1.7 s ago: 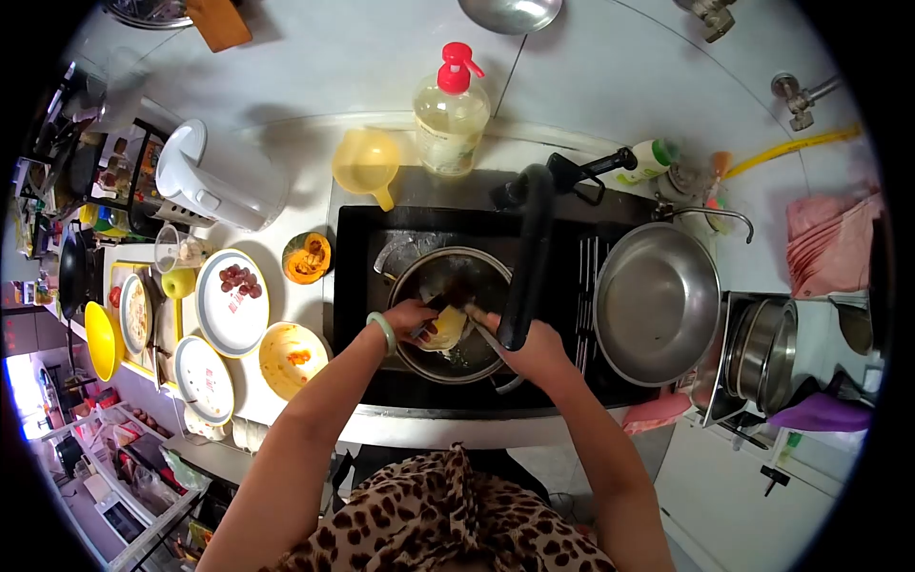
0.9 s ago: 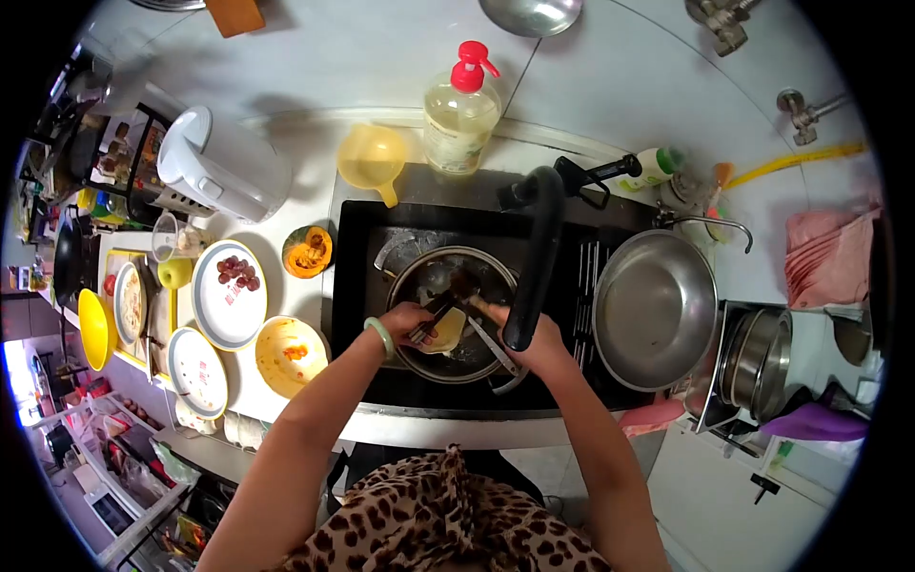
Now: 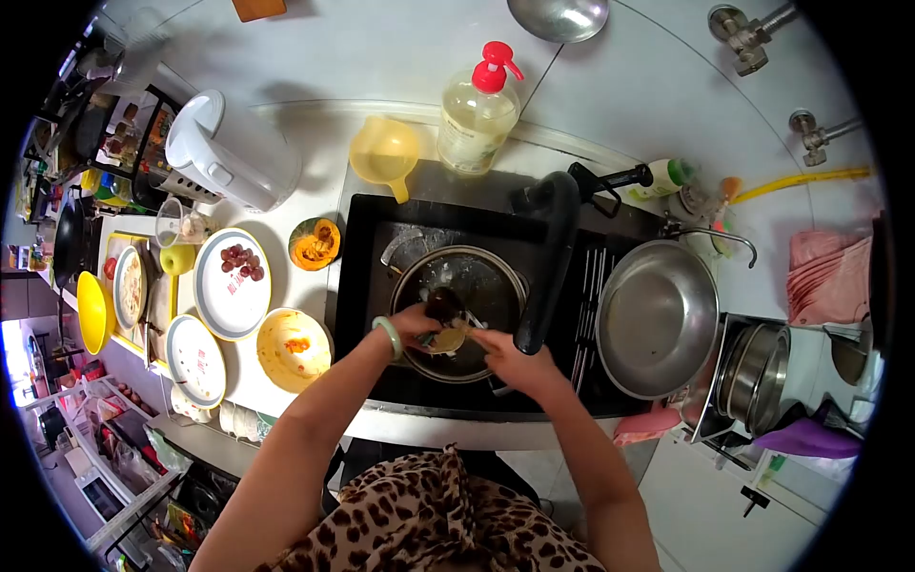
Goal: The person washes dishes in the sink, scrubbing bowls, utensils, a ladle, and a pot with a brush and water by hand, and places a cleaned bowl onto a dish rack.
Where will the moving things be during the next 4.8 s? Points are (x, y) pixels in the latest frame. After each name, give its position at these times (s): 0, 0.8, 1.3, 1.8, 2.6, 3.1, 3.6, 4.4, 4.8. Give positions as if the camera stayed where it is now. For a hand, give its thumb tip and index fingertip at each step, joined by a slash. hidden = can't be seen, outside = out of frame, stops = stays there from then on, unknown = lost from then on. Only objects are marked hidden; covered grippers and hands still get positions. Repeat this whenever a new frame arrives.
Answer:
bundle of metal chopsticks: (432, 323) (431, 321) (434, 314) (440, 308) (445, 349) (519, 295) (545, 292) (469, 341) (463, 344)
wooden-handled dish brush: (463, 320) (462, 320) (463, 310) (474, 308) (499, 325) (505, 354) stops
left hand: (447, 327)/(443, 317) (445, 331)/(445, 322) (444, 330)/(443, 317) (445, 328)/(441, 316) (431, 392)/(442, 380) (514, 325)/(517, 321) (528, 325)/(534, 325) (469, 371)/(472, 375) (458, 378)/(460, 382)
right hand: (496, 352)/(483, 330) (501, 352)/(487, 326) (492, 339)/(478, 316) (497, 319)/(484, 295) (510, 347)/(515, 341) (608, 177)/(607, 206) (608, 177)/(602, 194) (503, 270)/(492, 277) (497, 272)/(485, 279)

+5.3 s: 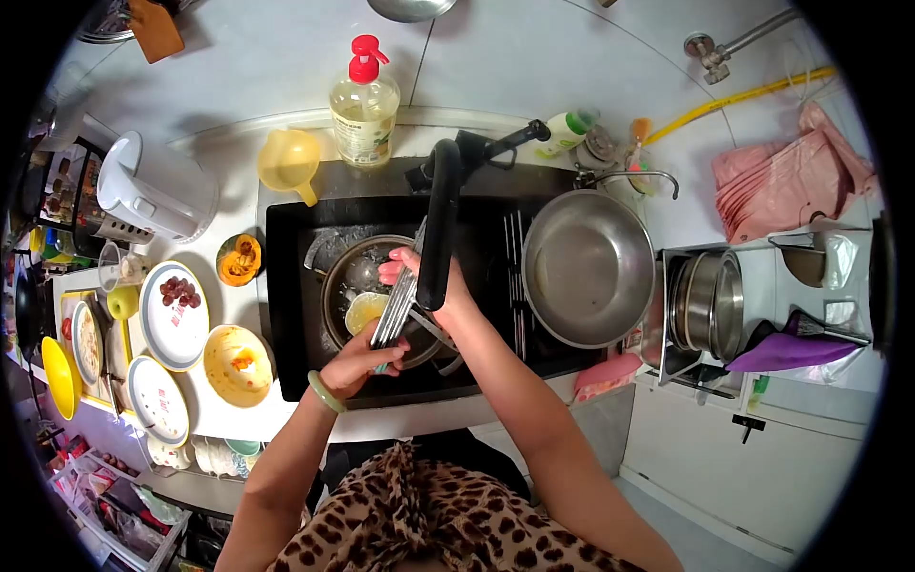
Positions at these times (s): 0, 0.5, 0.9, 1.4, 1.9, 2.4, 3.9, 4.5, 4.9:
bundle of metal chopsticks: (397, 307) (406, 314) (400, 307) (404, 280) (398, 289) (402, 314) (399, 313) (396, 328) (380, 371)
left hand: (401, 345)/(405, 328) (400, 350)/(397, 359) (385, 339)/(403, 348) (399, 325)/(405, 338) (389, 330)/(392, 349) (396, 347)/(396, 361) (389, 354)/(385, 361) (392, 364)/(390, 371) (381, 405)/(378, 412)
right hand: (408, 252)/(396, 253) (425, 247)/(415, 257) (414, 250)/(399, 252) (393, 283)/(382, 295) (396, 280)/(388, 287) (418, 261)/(409, 268) (438, 238)/(427, 250) (497, 201)/(507, 152) (440, 338)/(432, 327)

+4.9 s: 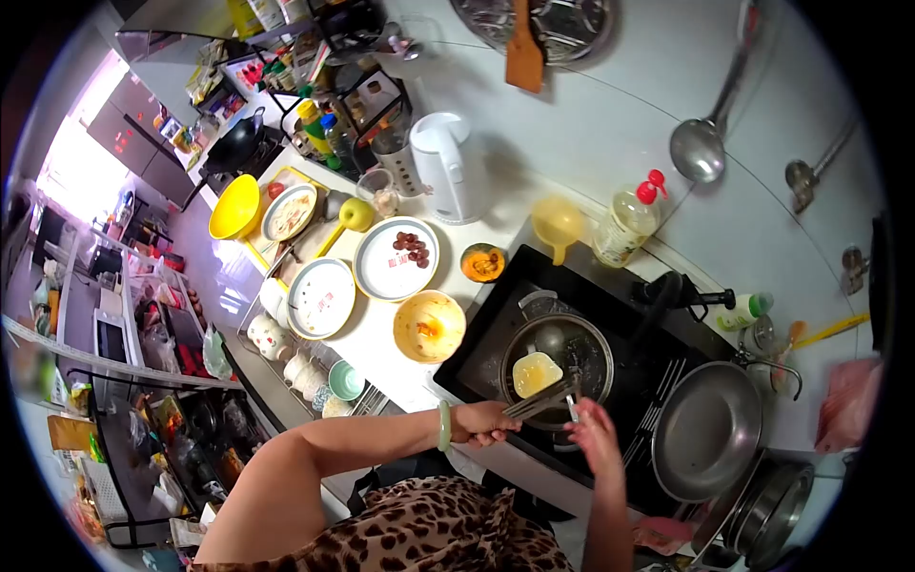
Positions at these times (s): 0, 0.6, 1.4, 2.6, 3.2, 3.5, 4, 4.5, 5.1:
bundle of metal chopsticks: (540, 400) (399, 233) (366, 137) hidden hidden hidden hidden hidden hidden
small cream bowl with handles and yellow base: (536, 375) (536, 375) (536, 375) (528, 380) (528, 383) (526, 386) (535, 377) (572, 369) (608, 319)
left hand: (520, 425)/(513, 429) (304, 301)/(334, 303) (323, 338)/(346, 343) (518, 361)/(515, 358) (512, 368)/(515, 363) (515, 364)/(516, 367) (537, 358)/(541, 358) (562, 363)/(567, 348) (595, 323)/(605, 313)
right hand: (587, 412)/(583, 403) (429, 158)/(424, 183) (369, 138)/(380, 123) (538, 386)/(539, 389) (536, 390)/(542, 390) (534, 393)/(537, 390) (546, 393)/(545, 380) (585, 394)/(585, 376) (578, 394)/(581, 378)

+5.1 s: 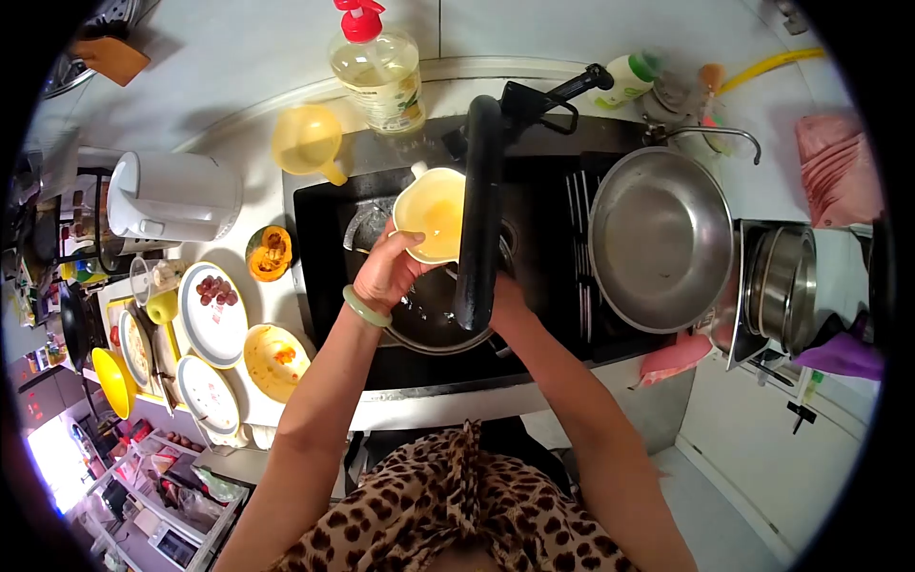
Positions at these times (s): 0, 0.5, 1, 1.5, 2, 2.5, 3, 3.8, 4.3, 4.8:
wooden-handled dish brush: hidden (546, 296) (535, 303) (555, 297) (547, 278) (537, 300) (566, 282) (560, 311) (520, 314) (500, 317)
small cream bowl with handles and yellow base: (435, 216) (423, 241) (519, 271) (509, 274) (514, 262) (523, 250) (528, 246) (544, 252) (525, 251) (457, 268)
left hand: (420, 235)/(431, 203) (412, 262)/(416, 227) (501, 289)/(495, 253) (490, 262)/(487, 238) (498, 242)/(495, 245) (506, 242)/(496, 220) (511, 244)/(505, 217) (513, 262)/(538, 227) (491, 253)/(523, 217) (448, 284)/(438, 252)
right hand: (480, 291)/(472, 268) (565, 331)/(551, 322) (547, 332)/(518, 329) (573, 315)/(581, 312) (567, 296)/(571, 285) (551, 313)/(520, 321) (569, 301)/(554, 316) (565, 338)/(573, 342) (531, 342)/(539, 334) (513, 318)/(520, 298)

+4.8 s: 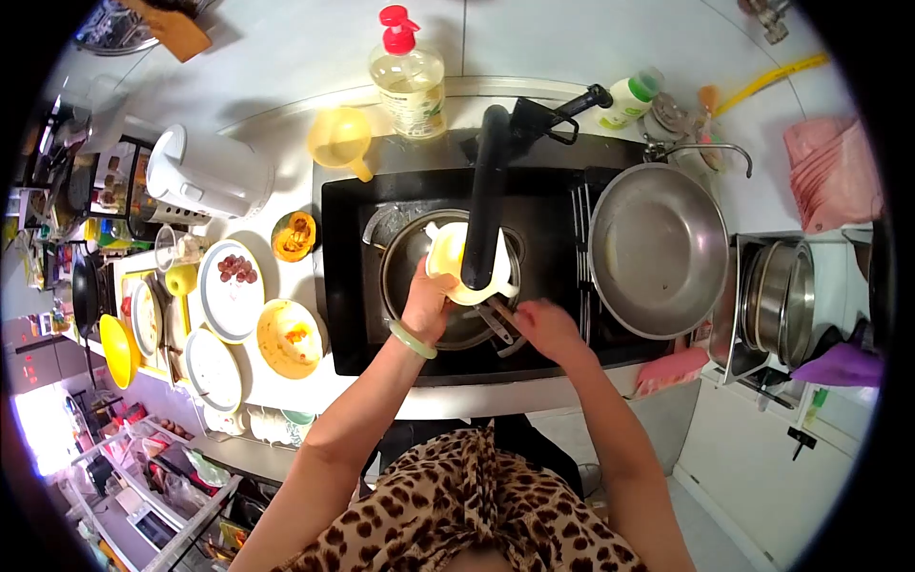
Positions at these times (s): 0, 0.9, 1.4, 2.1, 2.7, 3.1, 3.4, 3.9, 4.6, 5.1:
wooden-handled dish brush: (503, 312) (488, 332) (480, 305) (521, 334) (507, 303) (550, 283) (553, 273) (546, 266) (542, 325) (492, 308)
small cream bowl with handles and yellow base: (466, 263) (432, 275) (411, 254) (452, 266) (491, 267) (495, 268) (509, 248) (513, 241) (538, 257) (472, 250)
left hand: (456, 275)/(450, 248) (438, 293)/(444, 279) (396, 276)/(381, 263) (434, 271)/(427, 243) (466, 285)/(471, 290) (466, 284)/(462, 256) (483, 263)/(480, 261) (490, 257)/(489, 251) (497, 247)/(538, 217) (475, 274)/(475, 274)
right hand: (515, 314)/(523, 299) (463, 298)/(461, 274) (487, 315)/(493, 298) (539, 372)/(541, 345) (526, 333)/(508, 321) (577, 306)/(566, 281) (581, 302)/(572, 283) (557, 298)/(555, 284) (554, 353)/(552, 337) (504, 331)/(501, 311)

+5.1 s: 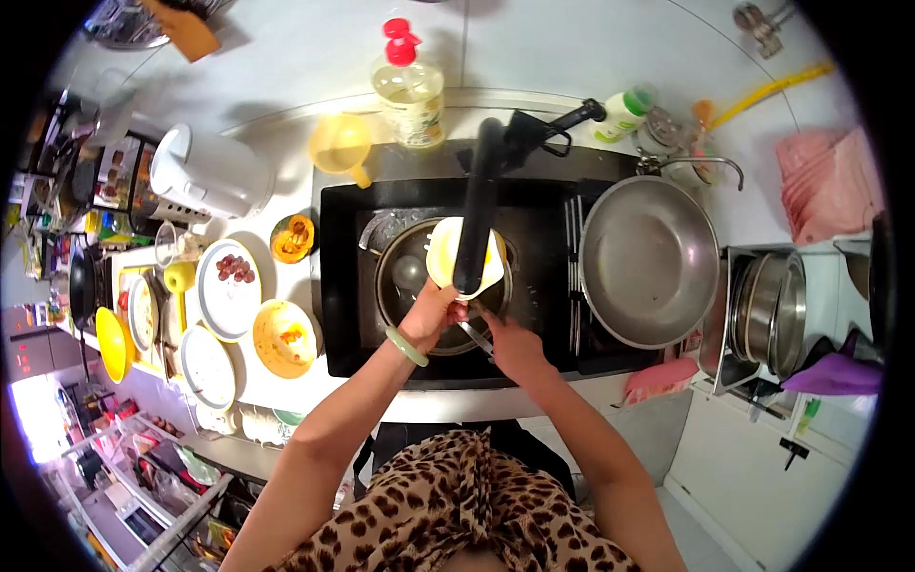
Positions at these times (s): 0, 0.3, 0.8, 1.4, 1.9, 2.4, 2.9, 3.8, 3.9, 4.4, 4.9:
wooden-handled dish brush: (483, 315) (467, 334) (467, 334) (467, 334) (456, 301) (491, 298) (474, 268) (516, 300) (519, 297) (527, 297) (534, 282)
small cream bowl with handles and yellow base: (465, 257) (468, 276) (484, 274) (424, 268) (405, 266) (421, 265) (458, 272) (498, 247) (497, 239) (499, 240) (499, 229)
left hand: (467, 281)/(467, 281) (462, 299)/(457, 281) (466, 307)/(441, 261) (427, 293)/(454, 294) (410, 288)/(429, 294) (423, 287)/(440, 289) (470, 297)/(475, 302) (476, 254)/(482, 275) (475, 255)/(481, 271) (496, 265)/(502, 267) (494, 262)/(500, 271)
right hand: (495, 337)/(493, 318) (527, 268)/(513, 268) (503, 264)/(504, 270) (527, 261)/(519, 276) (470, 317)/(474, 308) (515, 341)/(507, 323) (498, 286)/(491, 300) (526, 336)/(523, 350) (530, 333)/(531, 344) (535, 332)/(531, 346) (544, 316)/(535, 336)

